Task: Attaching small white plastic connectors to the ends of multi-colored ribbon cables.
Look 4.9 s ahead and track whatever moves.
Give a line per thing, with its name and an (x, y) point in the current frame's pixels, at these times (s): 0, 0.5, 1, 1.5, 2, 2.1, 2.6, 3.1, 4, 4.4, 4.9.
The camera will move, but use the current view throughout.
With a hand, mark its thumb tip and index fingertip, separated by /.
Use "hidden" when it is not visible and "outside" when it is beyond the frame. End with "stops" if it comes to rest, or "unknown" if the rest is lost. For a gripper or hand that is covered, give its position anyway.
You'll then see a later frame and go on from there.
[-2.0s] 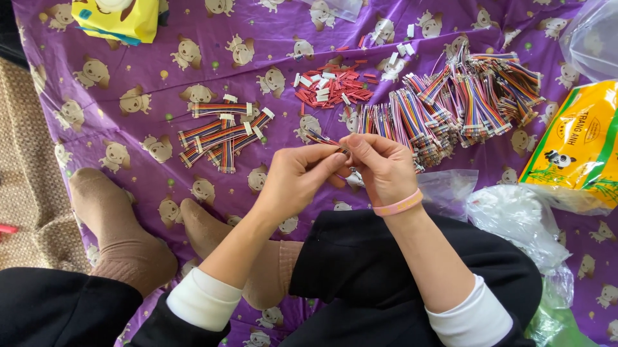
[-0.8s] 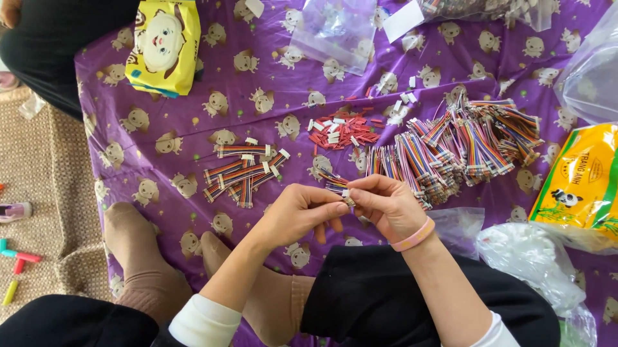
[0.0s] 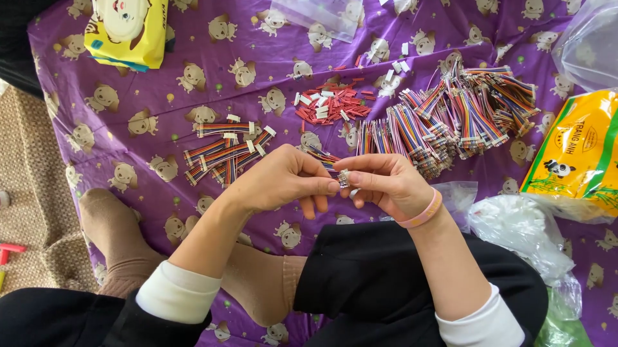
multi-colored ribbon cable: (330, 183) (312, 191) (301, 195) (301, 200) (320, 191) (320, 191) (318, 184) (312, 185) (319, 177) stops
small white plastic connector: (344, 177) (342, 177) (338, 179) (339, 185) (338, 188) (338, 187) (333, 178) (337, 176) (337, 172) (335, 174) (332, 173)
left hand: (333, 189)/(333, 195) (330, 186)/(332, 194) (325, 188)/(328, 194) (326, 194)/(329, 199) (327, 198)/(329, 200) (327, 196)/(329, 200) (326, 184)/(329, 190) (321, 173)/(324, 180) (315, 179)/(322, 193) (318, 182)/(326, 193) (317, 177)/(317, 193)
right hand: (354, 178)/(343, 164) (354, 177)/(341, 165) (348, 183)/(338, 167) (347, 187)/(337, 175) (348, 189)/(337, 179) (346, 188)/(337, 177) (337, 184)/(332, 172) (344, 176)/(337, 166) (341, 175)/(336, 163) (337, 175)/(332, 164) (333, 176)/(329, 164)

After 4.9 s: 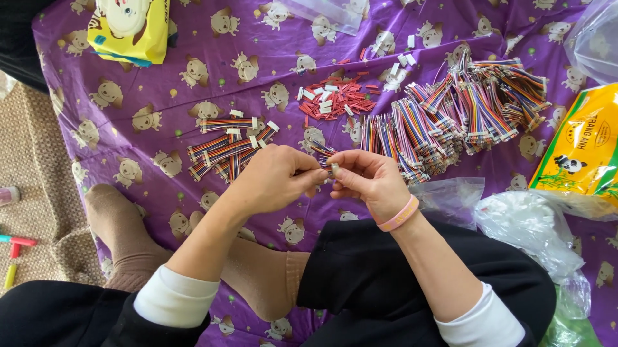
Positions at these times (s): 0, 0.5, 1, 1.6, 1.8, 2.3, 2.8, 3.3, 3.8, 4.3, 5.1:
multi-colored ribbon cable: (319, 173) (316, 172) (314, 179) (207, 155) stops
handful of white plastic connectors: (323, 98) (323, 98) (323, 98) (323, 98) (323, 98) (323, 98) (319, 102) (297, 94) (288, 89) (317, 98) (315, 89)
left hand: (319, 175)/(319, 191) (314, 174)/(310, 182) (316, 170)/(311, 176) (313, 95)/(295, 83) (300, 95)/(296, 92) (300, 94)/(297, 93) (305, 101)/(306, 99) (297, 93)/(294, 92) (287, 61)/(287, 68) (323, 110)/(315, 104) (312, 89)/(304, 89)
right hand: (336, 173)/(332, 162) (332, 172)/(328, 162) (330, 168)/(326, 157) (341, 114)/(345, 107) (346, 111)/(350, 107) (363, 90)/(351, 83) (331, 95)/(335, 92) (337, 90)/(338, 88) (340, 69)/(338, 70) (326, 91)/(322, 84) (328, 93)/(330, 90)

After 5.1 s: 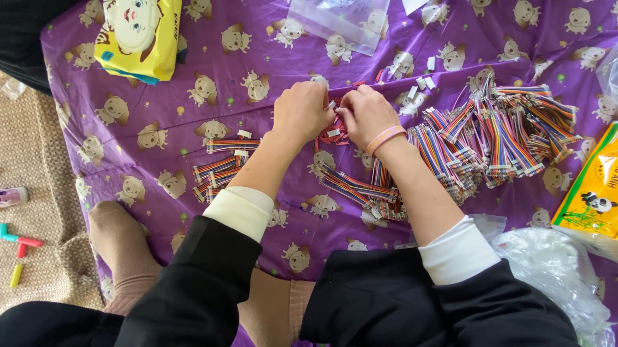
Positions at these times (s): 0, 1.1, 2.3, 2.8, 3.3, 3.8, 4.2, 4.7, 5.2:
handful of white plastic connectors: (331, 109) (356, 136) hidden (404, 228) (399, 226) (393, 224) (390, 213) (386, 202) (386, 210)
multi-colored ribbon cable: hidden (354, 197) (383, 193) (377, 183) (369, 184) (356, 231) (356, 245) (359, 207) (355, 215)
left hand: (328, 109)/(320, 108) (339, 93)/(359, 104) (379, 212)/(378, 201) (376, 186)/(379, 195) (386, 205)/(383, 227) (379, 208)/(388, 209) (383, 219)/(389, 228) (349, 202)/(358, 202) (356, 226)/(368, 226)
right hand: (344, 113)/(346, 109) (373, 89)/(348, 114) (414, 191)/(412, 202) (396, 196)/(380, 215) (371, 216)/(384, 250) (405, 198)/(384, 193) (383, 201)/(379, 203) (395, 193)/(375, 172) (373, 221)/(364, 200)

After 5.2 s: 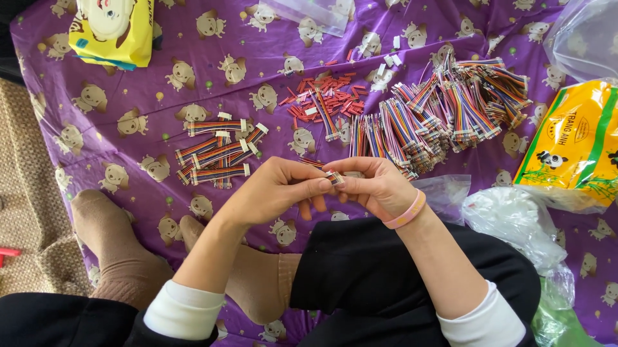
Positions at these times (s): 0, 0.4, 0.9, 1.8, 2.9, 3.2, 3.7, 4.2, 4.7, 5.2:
handful of white plastic connectors: (353, 175) (352, 174) (351, 173) (355, 177) (348, 164) (348, 164) (347, 166) (348, 166) (345, 168) (343, 169)
multi-colored ribbon cable: (324, 179) (317, 168) (307, 175) (307, 177) (287, 188) (286, 188) (286, 190) (302, 184) stops
small white plastic connector: hidden hidden hidden (326, 160) (326, 170) (325, 171) (322, 174) (323, 175) (320, 179) (317, 174)
left hand: (325, 185)/(336, 186) (317, 166)/(324, 167) (315, 157)/(319, 154) (309, 180)/(314, 182) (307, 182)/(312, 190) (306, 180)/(310, 189) (305, 184)/(307, 193) (303, 183)/(306, 193) (302, 186)/(304, 197) (306, 185)/(308, 198)
right hand: (343, 185)/(333, 168) (341, 177)/(334, 163) (338, 145)/(337, 142) (335, 158)/(323, 151) (333, 172)/(325, 160) (335, 174)/(328, 162) (330, 176)/(326, 164) (331, 179)/(326, 166) (327, 182)/(322, 170) (319, 181)/(315, 168)

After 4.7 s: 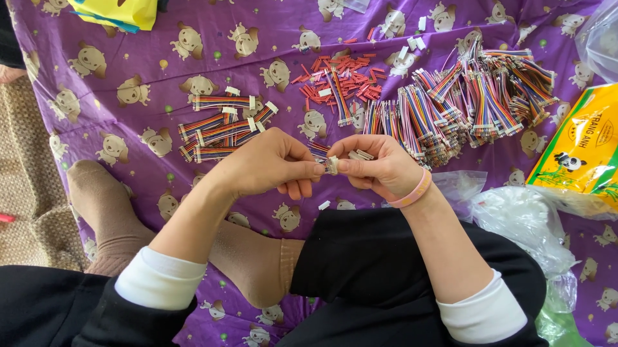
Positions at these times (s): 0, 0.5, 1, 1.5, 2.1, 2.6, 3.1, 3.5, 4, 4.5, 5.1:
left hand: (315, 171)/(316, 182) (320, 171)/(321, 184) (311, 154)/(312, 167) (315, 150)/(313, 163) (313, 148)/(314, 162) (315, 149)/(314, 163) (314, 150)/(313, 165) (314, 150)/(313, 165) (316, 155)/(324, 167) (314, 148)/(309, 168) (317, 167)/(313, 180)

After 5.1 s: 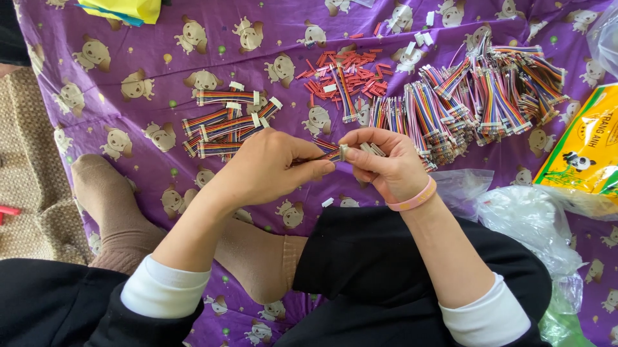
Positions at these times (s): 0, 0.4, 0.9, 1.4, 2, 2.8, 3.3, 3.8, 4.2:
multi-colored ribbon cable: (323, 156) (325, 151) (323, 156) (325, 150) (323, 152) (203, 133) stops
small white plastic connector: (343, 152) (341, 149) (336, 154) (339, 151) (335, 154) (219, 110) stops
multi-colored ribbon cable: (325, 146) hidden hidden hidden hidden (326, 152) (321, 122) (312, 142) (323, 181)
left hand: (322, 164)/(317, 177) (325, 161)/(320, 183) (319, 155)/(312, 176) (323, 154)/(316, 170) (322, 154)/(318, 160) (316, 163)/(321, 160) (334, 145)/(342, 143) (307, 111)/(323, 112) (349, 157)/(355, 164)
right hand: (347, 153)/(346, 142) (344, 153)/(342, 140) (337, 157)/(338, 145) (341, 152)/(341, 141) (337, 154)/(335, 143) (348, 157)/(343, 160) (338, 160)/(325, 161) (320, 176)/(311, 175) (348, 142)/(337, 134)

